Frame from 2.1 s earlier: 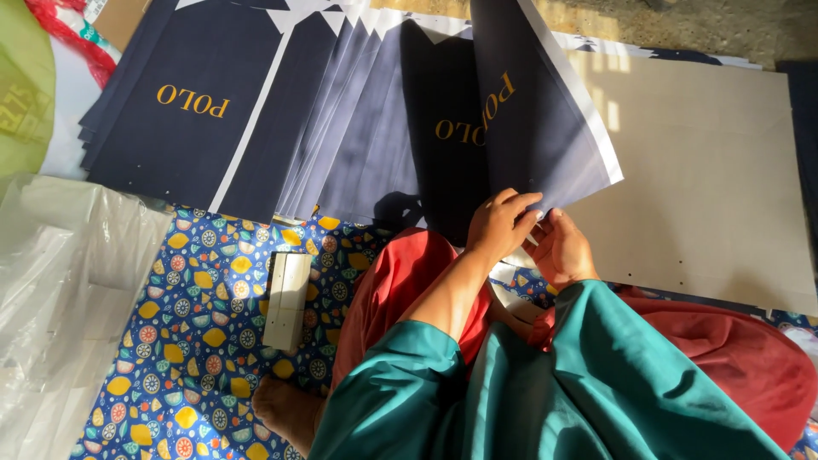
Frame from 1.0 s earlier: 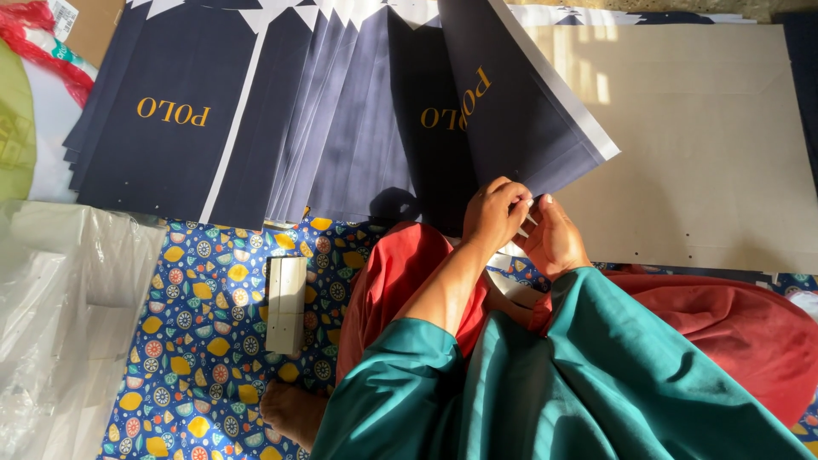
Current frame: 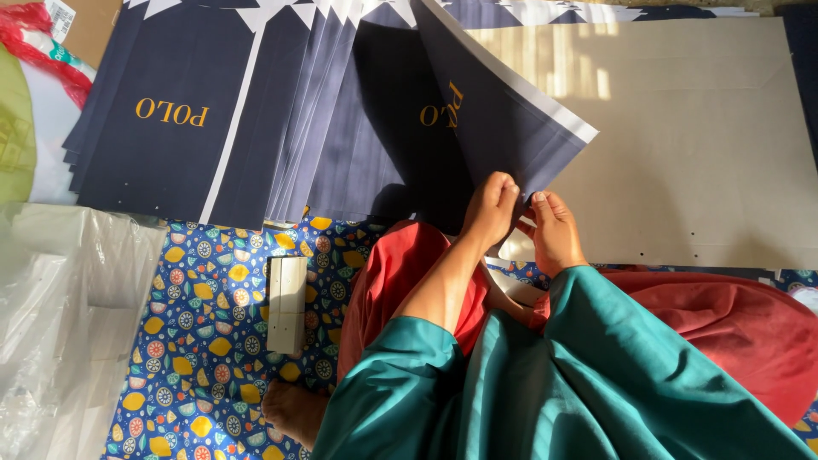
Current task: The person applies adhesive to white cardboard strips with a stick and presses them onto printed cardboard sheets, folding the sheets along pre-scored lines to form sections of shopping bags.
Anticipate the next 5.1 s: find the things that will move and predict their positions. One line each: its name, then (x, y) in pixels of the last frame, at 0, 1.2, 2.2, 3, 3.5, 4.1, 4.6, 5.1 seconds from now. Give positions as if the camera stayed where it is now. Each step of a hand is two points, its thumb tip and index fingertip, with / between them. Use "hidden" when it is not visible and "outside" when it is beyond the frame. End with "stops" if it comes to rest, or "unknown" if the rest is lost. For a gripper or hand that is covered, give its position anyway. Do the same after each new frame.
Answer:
navy POLO printed sheet with beige back: (511, 112) (603, 131) (586, 123) stops
pair of white cardboard strips with holes: (514, 293) (514, 293) (512, 282) (557, 240) (545, 188) (599, 237) (575, 269) (604, 229)
left hand: (514, 188)/(511, 191) (509, 233)/(501, 198) (502, 268)/(502, 247) (532, 235)/(533, 230) (512, 207)/(508, 193) (577, 226)/(584, 200) (582, 235)/(572, 205) (544, 226)/(549, 232)
right hand: (536, 196)/(524, 199) (606, 229)/(613, 214) (526, 291)/(529, 284) (583, 238)/(587, 229) (584, 237)/(587, 226) (577, 236)/(576, 233) (594, 236)/(592, 232) (666, 208)/(656, 209)

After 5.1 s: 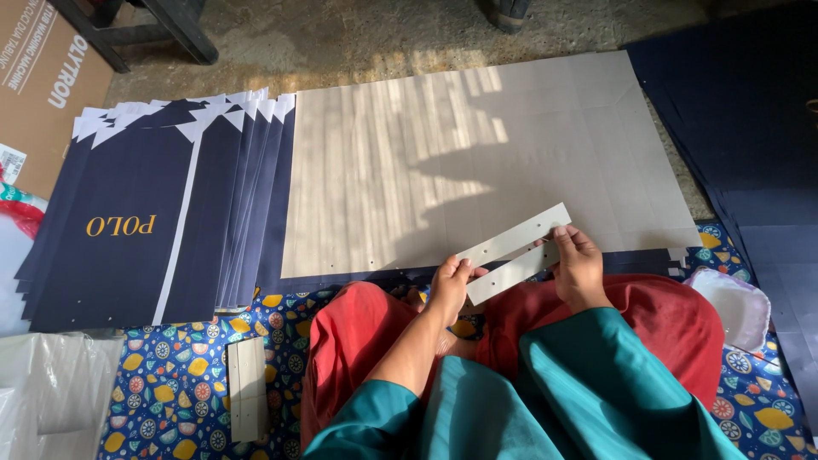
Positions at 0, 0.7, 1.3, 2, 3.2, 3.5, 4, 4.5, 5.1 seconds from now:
pair of white cardboard strips with holes: (514, 254) (520, 252) (529, 256) (520, 248) (537, 265) stops
thin glue applicator stick: (755, 355) (755, 355) hidden hidden (736, 334) (731, 331) (763, 309) (768, 303) (771, 300)
left hand: (467, 262)/(473, 266) (475, 267)/(477, 270) (490, 267)/(475, 237) (478, 264)/(462, 241) (489, 280)/(477, 257) (494, 280)/(480, 256) (492, 283)/(480, 260) stops
right hand: (557, 226)/(551, 228) (575, 226)/(570, 228) (588, 231)/(581, 231) (751, 273)/(754, 263) (742, 332)/(750, 329) (728, 333)/(734, 327) (774, 318)/(777, 318) (778, 312)/(787, 313) (792, 317)/(797, 313)

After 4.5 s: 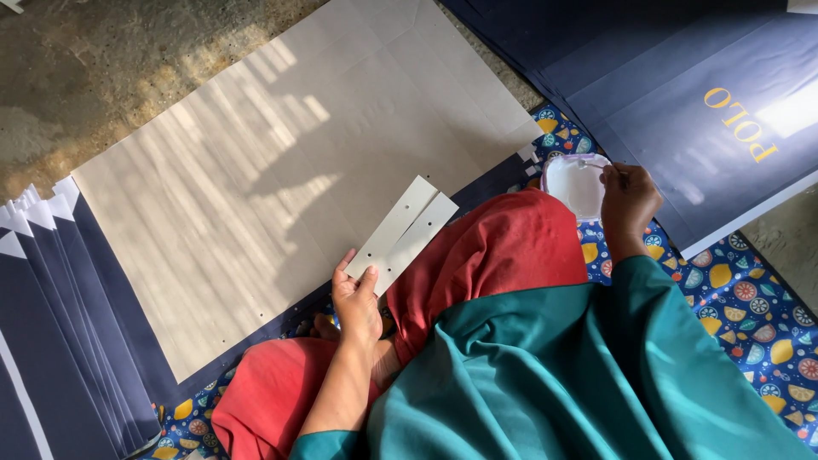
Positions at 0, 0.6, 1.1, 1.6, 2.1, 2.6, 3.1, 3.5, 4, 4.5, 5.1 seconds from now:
pair of white cardboard strips with holes: (403, 235) (405, 236) (405, 234) (406, 235) (406, 235) (409, 235) (407, 235) (408, 235) (409, 235) (406, 231) (377, 236)
thin glue applicator stick: (598, 167) (600, 163) (592, 162) (586, 165) (602, 177) (597, 206) (598, 209) (602, 209) (609, 208) (530, 209) (395, 210)
left hand: (370, 273)/(350, 257) (372, 273)/(351, 257) (372, 272)/(351, 256) (373, 272)/(352, 256) (373, 269)/(354, 250) (375, 268)/(355, 249) (375, 268)/(355, 249) (375, 268)/(354, 250) (376, 269)/(357, 250) (375, 268)/(355, 252) (354, 272)/(333, 259)
right hand: (611, 167)/(618, 165) (623, 166)/(625, 161) (608, 167)/(613, 163) (602, 171)/(604, 166) (630, 177)/(629, 174) (617, 194)/(616, 190) (619, 191)/(616, 187) (618, 188)/(615, 184) (624, 185)/(623, 181) (567, 187)/(567, 192) (411, 217)/(412, 211)

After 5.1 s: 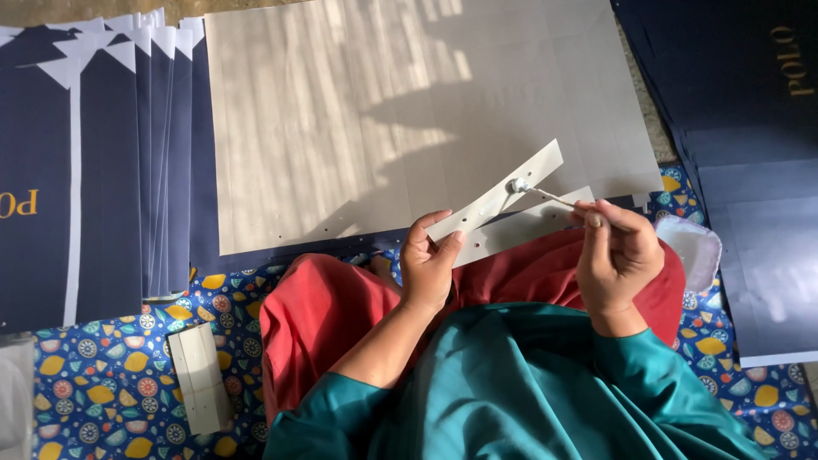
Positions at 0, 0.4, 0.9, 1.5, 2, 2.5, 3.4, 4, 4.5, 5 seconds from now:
pair of white cardboard strips with holes: (505, 213) (491, 208) (480, 193) (331, 287) (314, 312) stops
thin glue applicator stick: (550, 197) (526, 195) (532, 205) (348, 316) (340, 309) (346, 295) (350, 312) (354, 309) (344, 296) (364, 290)
left hand: (464, 236)/(450, 215) (452, 233)/(437, 212) (438, 227)/(422, 212) (318, 329)/(296, 322) (300, 351)/(281, 343) stops
right hand: (586, 209)/(590, 204) (568, 206)/(570, 201) (560, 218)/(563, 222) (373, 307)/(368, 305) (364, 296)/(361, 292) (369, 277)/(366, 273) (372, 295)/(369, 290) (378, 289)/(375, 286) (368, 277)/(364, 272) (387, 271)/(384, 267)

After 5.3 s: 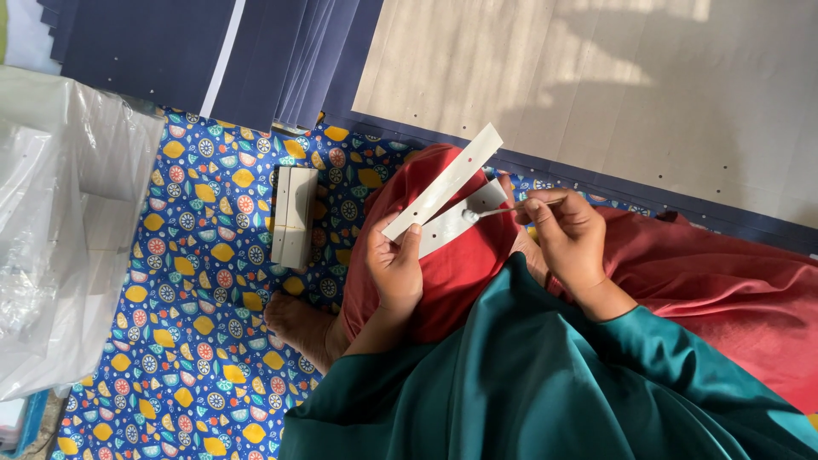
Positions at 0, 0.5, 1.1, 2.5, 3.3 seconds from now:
pair of white cardboard strips with holes: (450, 198) (452, 213) (446, 216) (451, 217) (452, 216)
thin glue applicator stick: (497, 211) (459, 213) (468, 206) (470, 191) (492, 186)
right hand: (530, 202)/(529, 196) (490, 203)/(490, 195) (501, 193)/(500, 189) (496, 195)/(495, 191) (520, 178)/(517, 174)

